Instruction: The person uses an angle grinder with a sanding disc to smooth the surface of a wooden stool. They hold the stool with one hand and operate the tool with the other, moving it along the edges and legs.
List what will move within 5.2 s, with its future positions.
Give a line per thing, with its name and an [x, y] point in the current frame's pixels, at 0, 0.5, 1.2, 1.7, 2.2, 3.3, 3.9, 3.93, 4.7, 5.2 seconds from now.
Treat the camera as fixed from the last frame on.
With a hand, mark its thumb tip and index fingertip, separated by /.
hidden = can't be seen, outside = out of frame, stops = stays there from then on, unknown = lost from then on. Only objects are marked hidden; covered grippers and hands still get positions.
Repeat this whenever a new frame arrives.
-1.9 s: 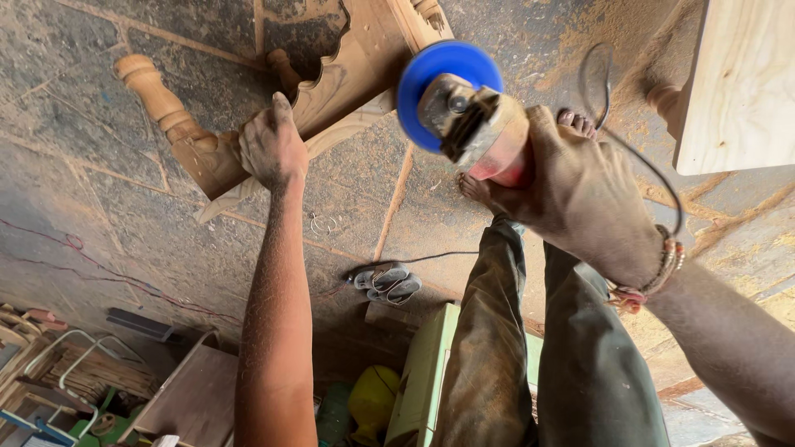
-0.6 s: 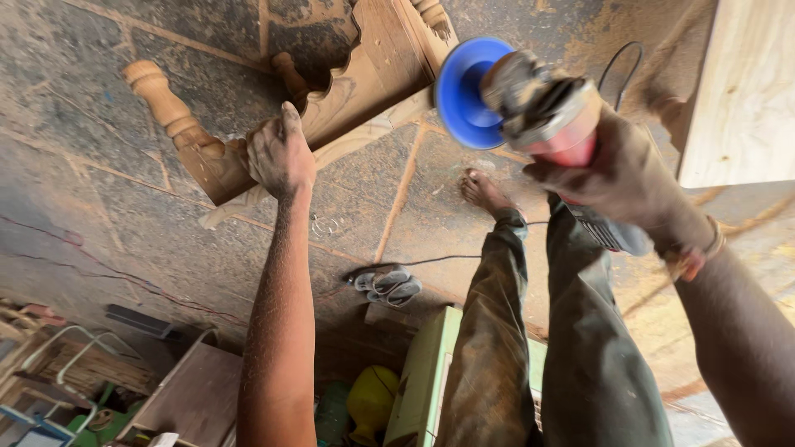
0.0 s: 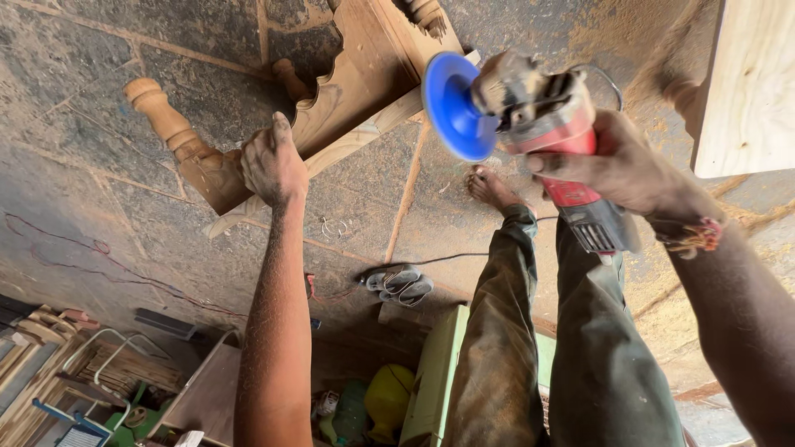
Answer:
wooden stool with turned legs: [335, 106] [336, 104] [337, 110] [331, 102] [332, 104] [326, 97] [320, 134] [321, 135] stops
red angle grinder with blue sanding disc: [553, 137] [584, 126] [515, 134] [568, 114] [549, 120] [549, 107] [487, 195] [479, 196] [571, 151] [481, 191]
left hand: [280, 115]/[279, 128] [281, 114]/[285, 129] [282, 118]/[287, 133] [272, 117]/[268, 127] [272, 121]/[267, 130] [270, 117]/[267, 127] [291, 119]/[296, 132] [291, 118]/[296, 132] [295, 122]/[305, 141] [295, 121]/[304, 136]
right hand: [544, 169]/[535, 149] [564, 147]/[561, 128] [512, 181]/[533, 134] [560, 135]/[544, 123] [549, 156]/[534, 138] [545, 114]/[537, 106] [488, 241]/[511, 177] [483, 243]/[511, 174] [547, 199]/[587, 146] [491, 232]/[520, 167]

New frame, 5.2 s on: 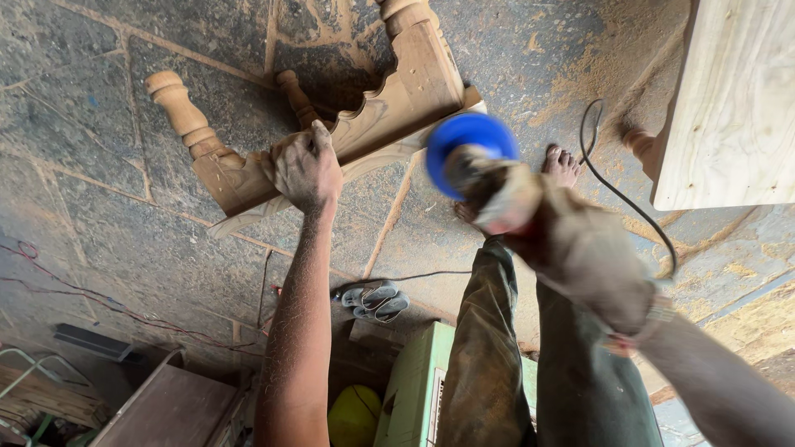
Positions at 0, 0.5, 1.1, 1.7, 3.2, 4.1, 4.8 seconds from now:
wooden stool with turned legs: [344, 137] [346, 140] [354, 127] [354, 126] [356, 125] [359, 121] [362, 114]
red angle grinder with blue sanding disc: [503, 199] [508, 198] [576, 153] [529, 179] [588, 144] [580, 150] [556, 163]
left hand: [316, 121]/[319, 138] [317, 123]/[321, 144] [312, 122]/[314, 139] [309, 120]/[314, 138] [308, 118]/[300, 126] stops
right hand: [511, 237]/[541, 179] [508, 236]/[539, 179] [559, 192]/[576, 142] [530, 213]/[576, 160] [575, 165]/[565, 154] [575, 169]/[557, 152] [554, 175]/[538, 161]

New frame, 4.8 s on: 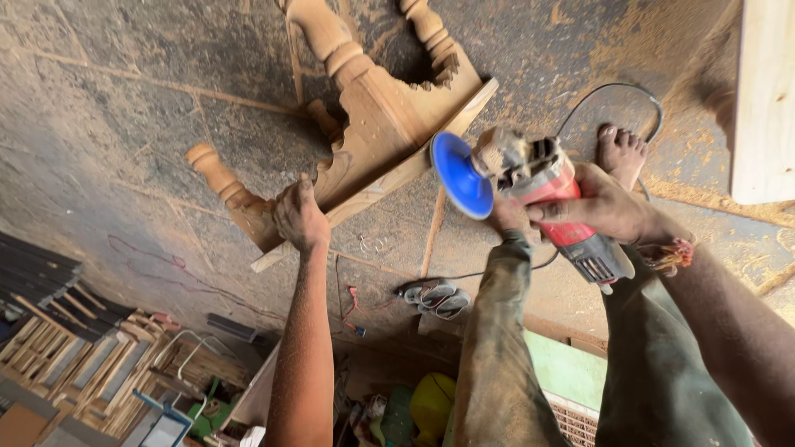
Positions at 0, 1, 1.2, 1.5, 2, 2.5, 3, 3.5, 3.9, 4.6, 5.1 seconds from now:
wooden stool with turned legs: [354, 161] [329, 234] [322, 250] [322, 250] [357, 216] [430, 165] [424, 156] [398, 200] [378, 207] [355, 210] [368, 238]
red angle grinder with blue sanding disc: [547, 196] [628, 286] [626, 300] [619, 315] [645, 348] [696, 366] [722, 363] [735, 380] [743, 370] [700, 356] [548, 277]
left hand: [303, 176]/[299, 178] [438, 168]/[458, 142] [399, 192]/[395, 178] [303, 284]/[269, 270] [310, 275]/[289, 270] [376, 248]/[332, 187] [387, 237]/[334, 178] [408, 260]/[364, 185] [385, 248]/[365, 172] [400, 214]/[366, 145] [481, 343]/[483, 316]
right hand: [541, 212]/[531, 192] [618, 283]/[608, 264] [618, 302]/[609, 282] [615, 323]/[600, 303] [638, 356]/[621, 320] [689, 376]/[668, 340] [723, 372]/[692, 343] [723, 395]/[703, 356] [724, 385]/[709, 359] [665, 376]/[669, 349] [539, 323]/[557, 296]

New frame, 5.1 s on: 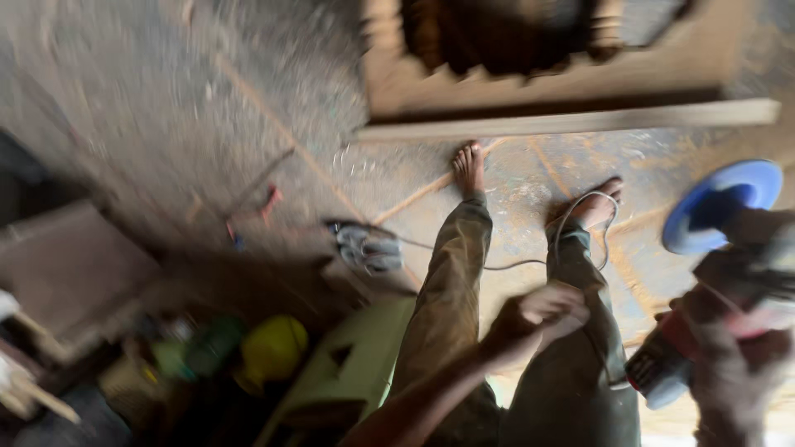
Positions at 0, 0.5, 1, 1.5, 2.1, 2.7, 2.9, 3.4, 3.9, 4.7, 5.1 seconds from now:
red angle grinder with blue sanding disc: [733, 279] [413, 222] [540, 254] [449, 233] [648, 250] [404, 233] [521, 256] [774, 280] [582, 251] [633, 261] outside
left hand: [578, 310]/[576, 288] [433, 260]/[439, 223] [539, 301]/[537, 277] [467, 271]/[466, 238] [621, 309]/[617, 275] [431, 273]/[445, 241] [536, 298]/[539, 263] [716, 347]/[713, 323] [602, 298]/[611, 278] [675, 327]/[654, 284] outside
right hand: [692, 315]/[707, 300] [408, 253]/[426, 212] [503, 285]/[540, 263] [449, 265]/[468, 238] [601, 277]/[621, 259] [432, 265]/[447, 222] [520, 289]/[552, 249] [750, 321]/[766, 330] [602, 293]/[627, 259] [642, 319]/[699, 275] [778, 336]/outside

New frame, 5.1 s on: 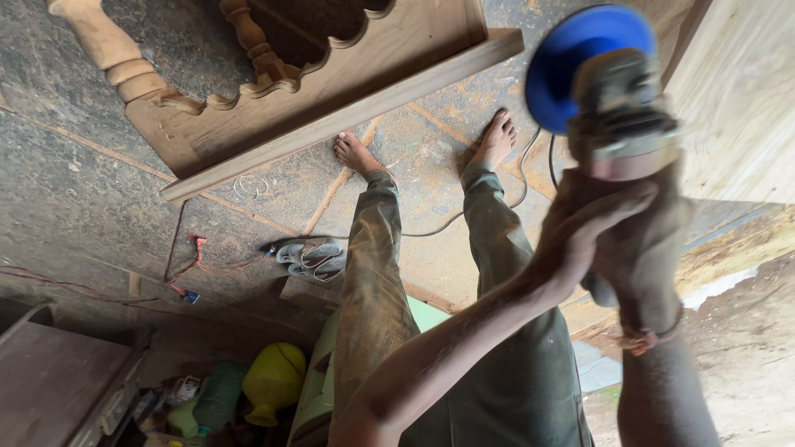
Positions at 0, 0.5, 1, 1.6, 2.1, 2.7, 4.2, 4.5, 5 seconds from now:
wooden stool with turned legs: [317, 97] [317, 97] [317, 97] [305, 54] [312, 62] [310, 77] hidden hidden hidden
red angle grinder with blue sanding disc: [621, 139] [605, 115] [643, 107] [585, 87] [586, 98] [613, 100] [582, 109] [605, 107] [590, 111]
left hand: [618, 190]/[599, 150] [630, 165]/[617, 142] [288, 18]/[251, 5] [286, 1]/[285, 48] [291, 7]/[282, 40] [277, 45]/[263, 62] unknown
right hand: [574, 178]/[624, 158] [583, 150]/[621, 121] [606, 137]/[632, 97] [554, 123]/[575, 93] [559, 135]/[590, 87] [583, 133]/[608, 93] [569, 139]/[601, 91] [583, 133]/[591, 110] [570, 141]/[604, 96]

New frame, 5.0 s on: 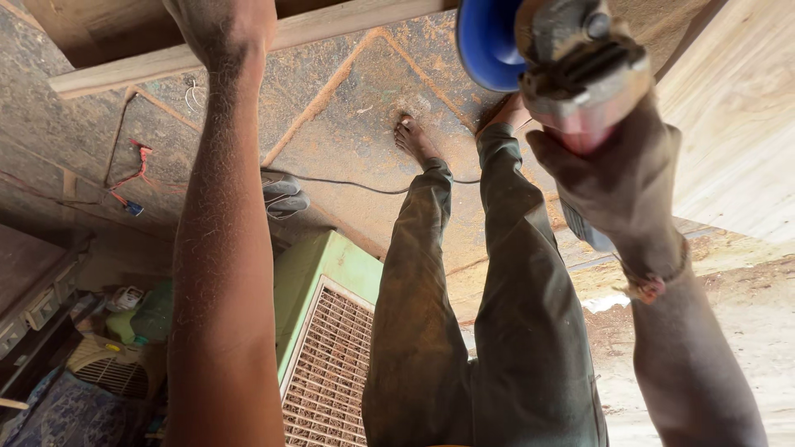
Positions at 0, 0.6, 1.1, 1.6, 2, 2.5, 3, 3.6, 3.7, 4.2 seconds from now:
red angle grinder with blue sanding disc: [581, 97] [561, 90] [589, 93] [589, 66] [574, 90] [471, 79] [560, 70] [575, 88] [523, 93] [536, 77]
right hand: [551, 130]/[602, 80] [534, 132]/[570, 91] [546, 132]/[563, 106] [543, 107]/[572, 68] [533, 134]/[585, 82] [471, 124]/[511, 75] [518, 110]/[555, 59] [533, 141]/[574, 92] [498, 149]/[549, 90] [508, 127]/[564, 61]

